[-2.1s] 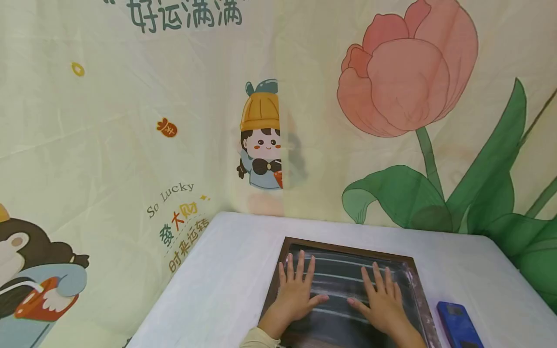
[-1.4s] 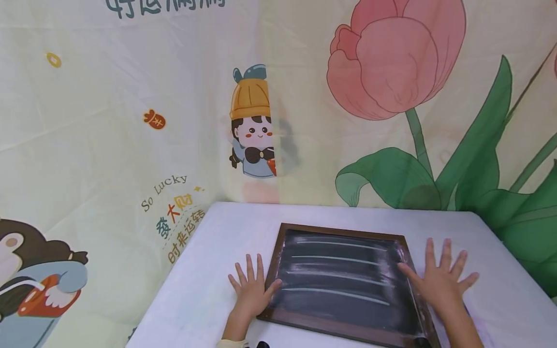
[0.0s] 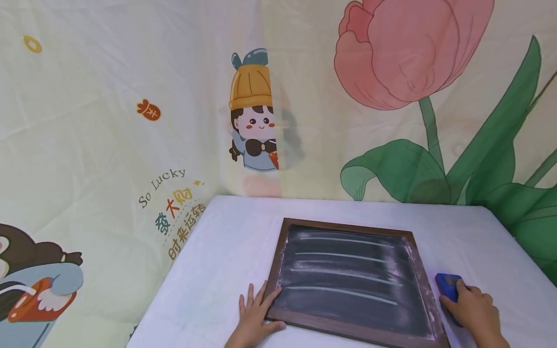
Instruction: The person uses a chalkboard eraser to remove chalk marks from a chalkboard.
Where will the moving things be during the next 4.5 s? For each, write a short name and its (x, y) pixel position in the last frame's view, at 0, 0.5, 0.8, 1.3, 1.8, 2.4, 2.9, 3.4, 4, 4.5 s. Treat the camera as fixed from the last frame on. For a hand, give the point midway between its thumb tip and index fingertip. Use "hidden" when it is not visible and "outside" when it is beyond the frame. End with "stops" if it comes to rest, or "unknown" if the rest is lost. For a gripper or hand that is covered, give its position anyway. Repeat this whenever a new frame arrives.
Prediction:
blue chalkboard eraser: (453, 294) (444, 269) (411, 251) (405, 248) (405, 247) (398, 245) (360, 240) (322, 237) (296, 237) (309, 236)
right hand: (451, 295) (443, 272) (416, 253) (409, 249) (407, 248) (398, 248) (360, 242) (319, 239) (292, 238) (306, 239)

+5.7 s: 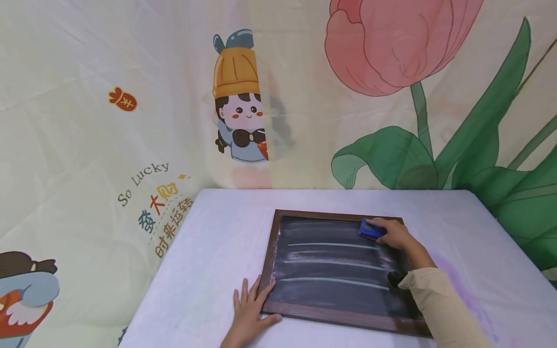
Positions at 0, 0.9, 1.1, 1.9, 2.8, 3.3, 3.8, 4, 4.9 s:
blue chalkboard eraser: (373, 230) (377, 246) (376, 246) (322, 240) (287, 241) (307, 240) (361, 241) (373, 243) (378, 254)
right hand: (371, 232) (374, 248) (372, 247) (319, 241) (282, 243) (304, 241) (358, 242) (369, 244) (376, 255)

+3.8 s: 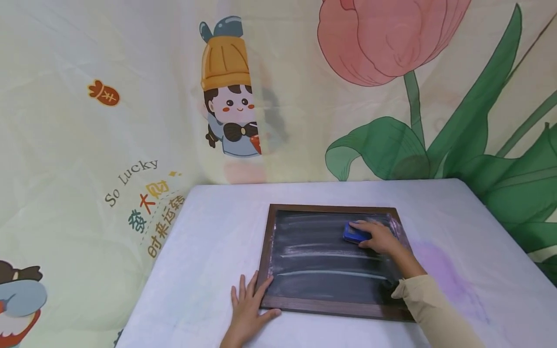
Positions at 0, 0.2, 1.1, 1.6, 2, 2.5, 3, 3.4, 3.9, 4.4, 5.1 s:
blue chalkboard eraser: (357, 234) (369, 235) (374, 246) (376, 252) (362, 252) (308, 249) (281, 251) (285, 250) (341, 252) (374, 255) (378, 258)
right hand: (354, 234) (365, 236) (372, 247) (372, 254) (357, 253) (303, 251) (276, 253) (281, 253) (336, 252) (370, 255) (374, 260)

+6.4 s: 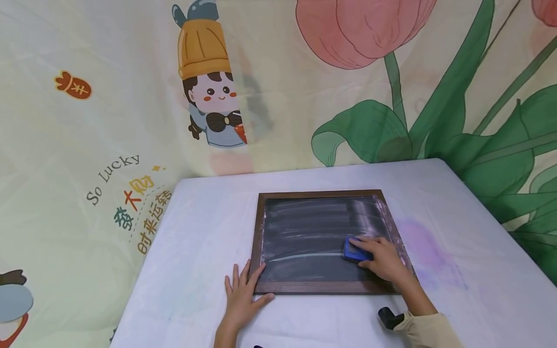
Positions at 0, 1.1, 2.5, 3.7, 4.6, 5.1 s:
blue chalkboard eraser: (358, 249) (285, 253) (313, 249) (370, 252) (376, 254) (410, 242)
right hand: (353, 253) (278, 256) (308, 250) (367, 253) (372, 255) (404, 242)

